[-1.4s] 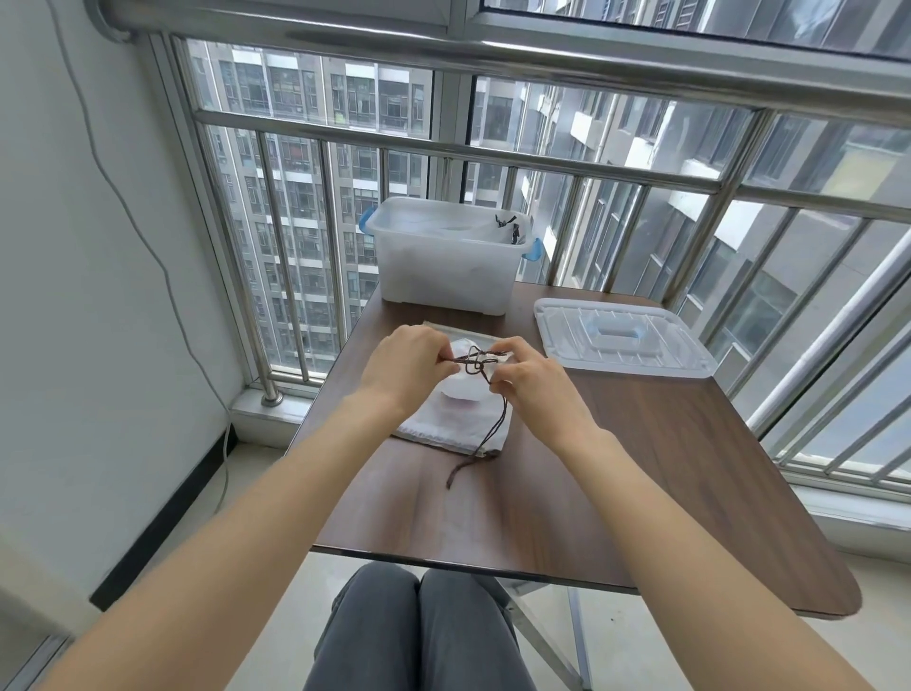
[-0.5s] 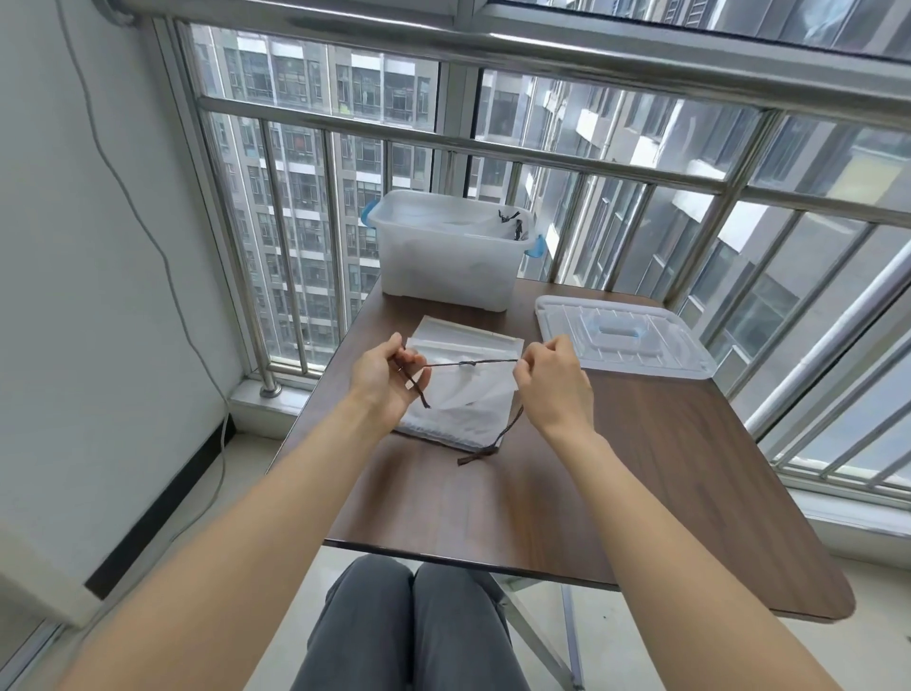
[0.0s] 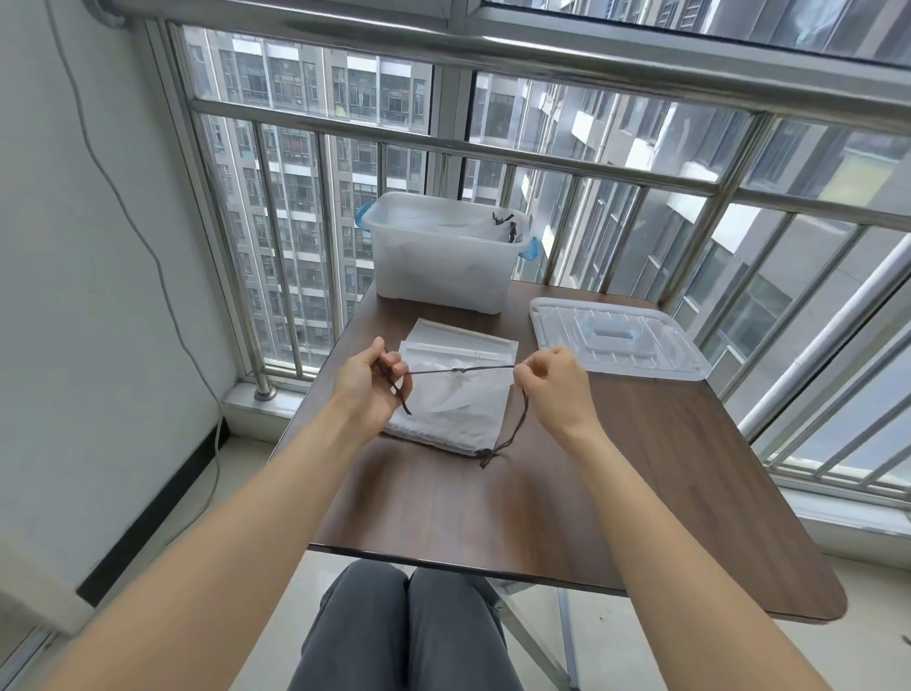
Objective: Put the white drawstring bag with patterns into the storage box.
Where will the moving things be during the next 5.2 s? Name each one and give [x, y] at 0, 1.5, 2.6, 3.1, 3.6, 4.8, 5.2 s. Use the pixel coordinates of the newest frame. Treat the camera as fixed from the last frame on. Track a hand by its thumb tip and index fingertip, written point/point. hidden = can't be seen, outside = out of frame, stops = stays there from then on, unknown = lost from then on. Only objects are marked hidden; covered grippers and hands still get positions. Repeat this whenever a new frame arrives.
left hand: [386, 339]/[385, 354] [469, 361]/[485, 359] [459, 358]/[447, 343] [455, 344]/[458, 332] [454, 356]/[470, 348] [400, 364]/[410, 367] [396, 366]/[409, 371]
right hand: [521, 367]/[516, 382] [458, 365]/[459, 383] [471, 370]/[468, 365] [486, 351]/[492, 360] [478, 343]/[482, 359] [528, 373]/[524, 379] [532, 375]/[526, 381]

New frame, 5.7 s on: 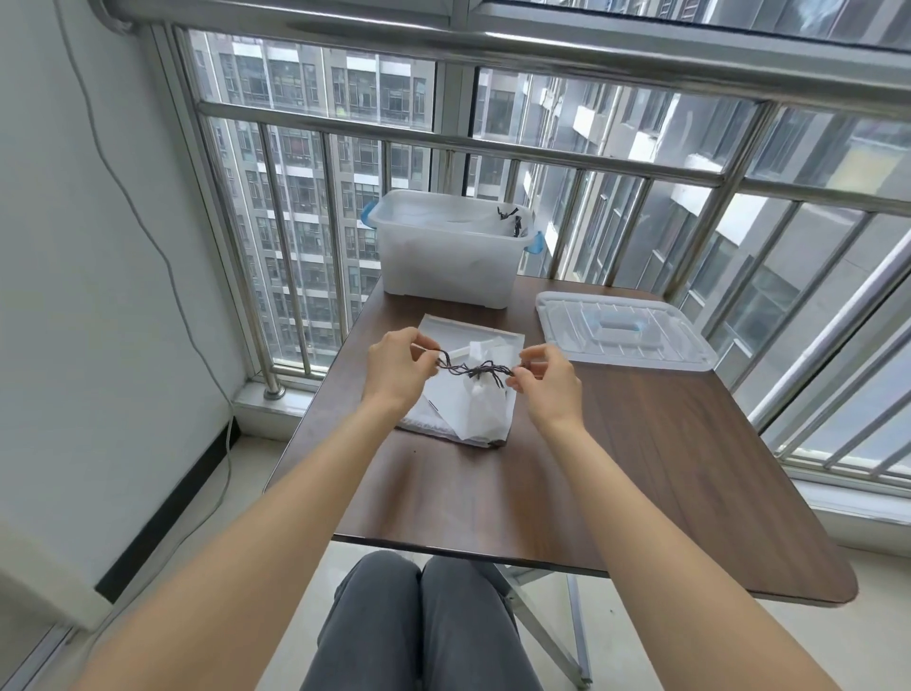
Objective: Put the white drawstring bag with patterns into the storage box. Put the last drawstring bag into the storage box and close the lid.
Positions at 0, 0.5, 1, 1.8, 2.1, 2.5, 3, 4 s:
white drawstring bag with dark print: [471, 395] [478, 391] [472, 305] [457, 160] [463, 201] [465, 217] [473, 207] [464, 217]
white drawstring bag with red print: [434, 415] [434, 415] [434, 415] [434, 415] [434, 415] [434, 415] [434, 415] [462, 372]
left hand: [429, 351]/[437, 352] [470, 381]/[470, 376] [470, 339]/[447, 317] [396, 109]/[414, 111] [423, 181]/[445, 178] [463, 209]/[437, 243] [456, 205]/[449, 218] [400, 404]/[409, 395]
right hand: [524, 372]/[519, 360] [515, 371]/[489, 316] [515, 283]/[509, 268] [502, 159]/[503, 156] [517, 199]/[504, 197] [490, 225]/[494, 242] [494, 202]/[490, 223] [471, 449]/[477, 414]

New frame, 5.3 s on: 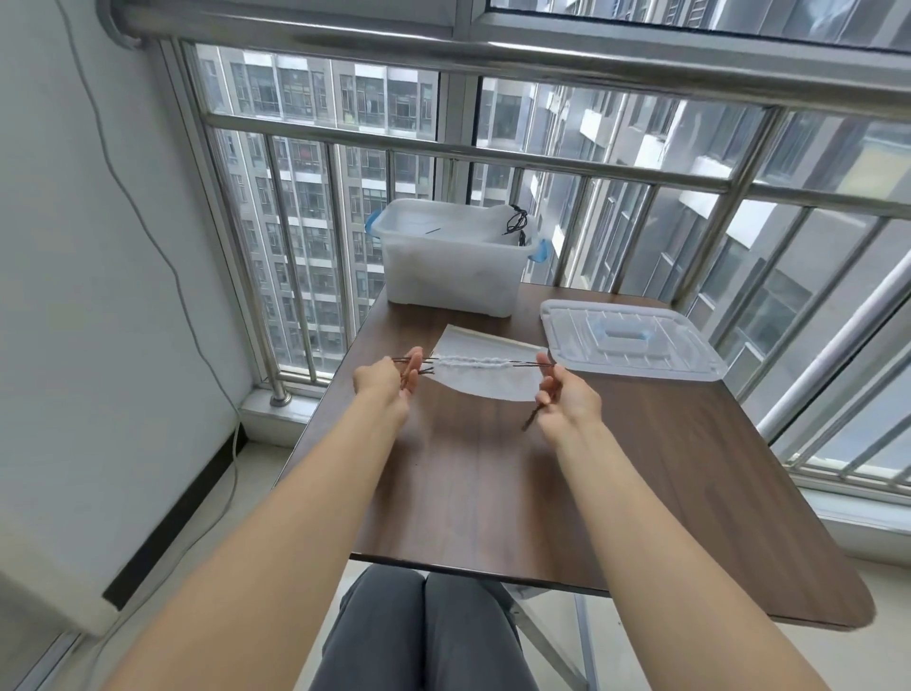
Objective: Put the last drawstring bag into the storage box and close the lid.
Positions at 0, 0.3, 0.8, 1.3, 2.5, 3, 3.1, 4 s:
left hand: [382, 368]/[393, 361] [445, 353]/[429, 362] [467, 377]/[423, 378] [439, 356]/[404, 380] [463, 346]/[491, 353] [469, 342]/[493, 346] [472, 348]/[496, 363] [433, 380]/[426, 386]
right hand: [549, 373]/[550, 364] [530, 356]/[532, 357] [507, 369]/[530, 374] [512, 370]/[528, 403] [497, 372]/[475, 384] [487, 394]/[477, 417] [493, 390]/[488, 408] [512, 382]/[513, 403]

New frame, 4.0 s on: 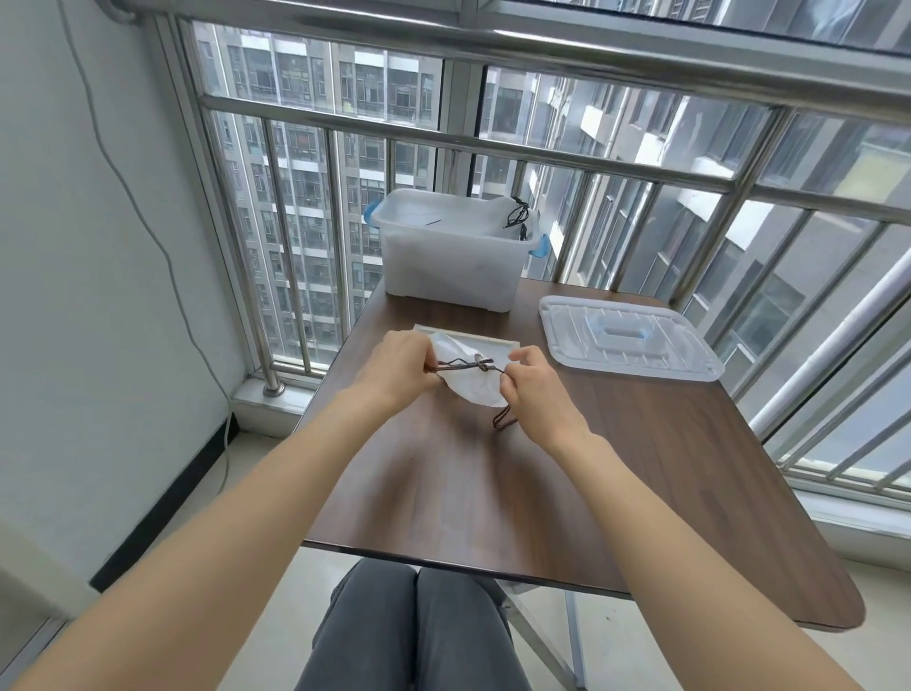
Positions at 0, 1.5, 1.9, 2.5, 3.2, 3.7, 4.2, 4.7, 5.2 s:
white drawstring bag with red print: [470, 366] [475, 373] [470, 380] [467, 388] [479, 378] [477, 383] [470, 400] [480, 390] [484, 380]
left hand: [431, 374]/[423, 380] [450, 344]/[465, 336] [466, 342]/[488, 322] [481, 351]/[511, 332] [478, 339]/[453, 323] [485, 334]/[475, 332] [480, 332]/[497, 341] [433, 320]/[444, 328] [435, 308]/[442, 323]
right hand: [510, 378]/[511, 399] [509, 340]/[497, 342] [498, 337]/[487, 342] [489, 350]/[476, 348] [500, 333]/[491, 336] [496, 333]/[502, 332] [500, 333]/[501, 336] [530, 335]/[529, 342] [542, 321]/[542, 331]

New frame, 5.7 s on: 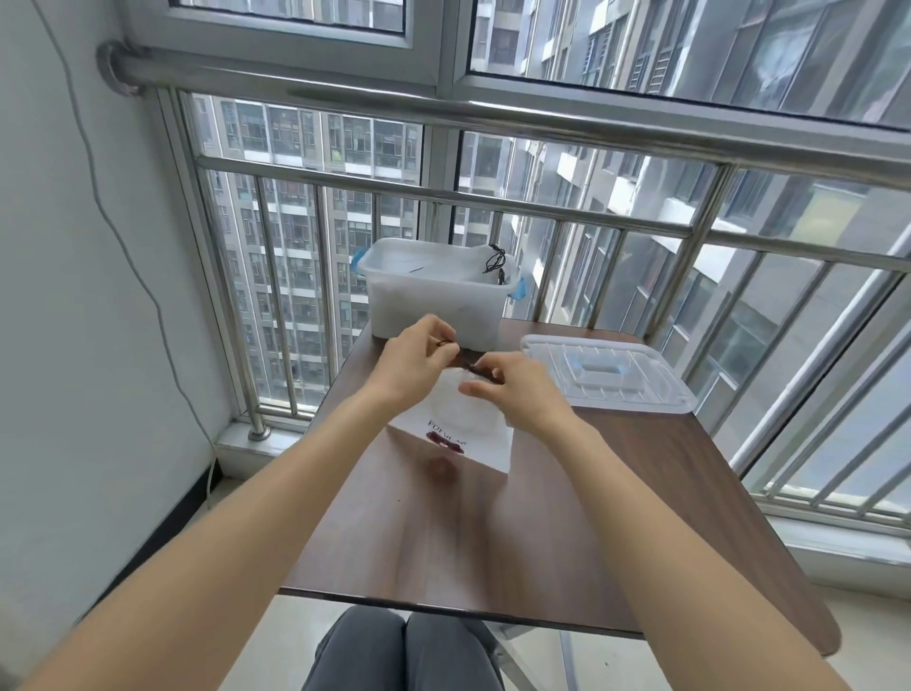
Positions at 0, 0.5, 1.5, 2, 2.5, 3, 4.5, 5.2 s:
white drawstring bag with red print: [460, 420] [463, 340] [443, 259] [452, 275] [440, 268] [440, 268] hidden hidden
translucent box lid with blue handle: [606, 373] [606, 373] [606, 373] [606, 373] [606, 373] [604, 372] [461, 250] [441, 284]
left hand: [456, 348]/[455, 340] [428, 347]/[422, 349] [403, 249]/[413, 243] [450, 256]/[425, 274] [508, 272]/[509, 266] [557, 403]/[543, 383] [411, 209]/[391, 205] [400, 244]/[381, 239]
right hand: [457, 384]/[470, 380] [522, 315]/[526, 308] [478, 230]/[477, 248] [485, 277]/[484, 286] [539, 282]/[529, 268] [576, 410]/[584, 372] [542, 227]/[543, 220] [506, 264]/[514, 259]

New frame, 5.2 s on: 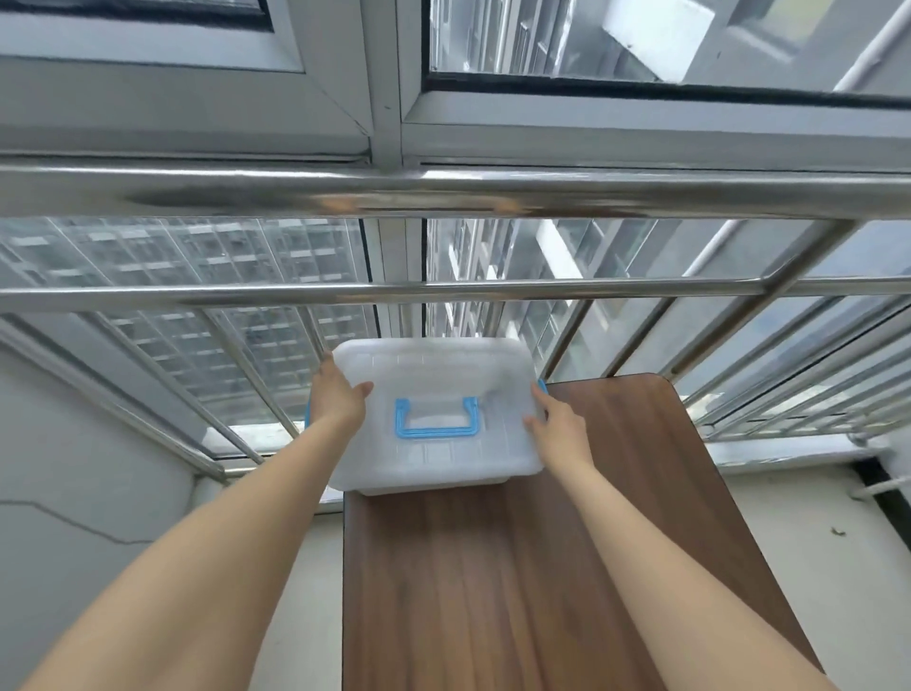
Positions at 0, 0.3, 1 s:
left hand: [365, 379]/[331, 360] [364, 386]/[326, 394] [360, 389]/[320, 391]
right hand: [533, 414]/[537, 380] [520, 410]/[556, 389] [527, 408]/[533, 393]

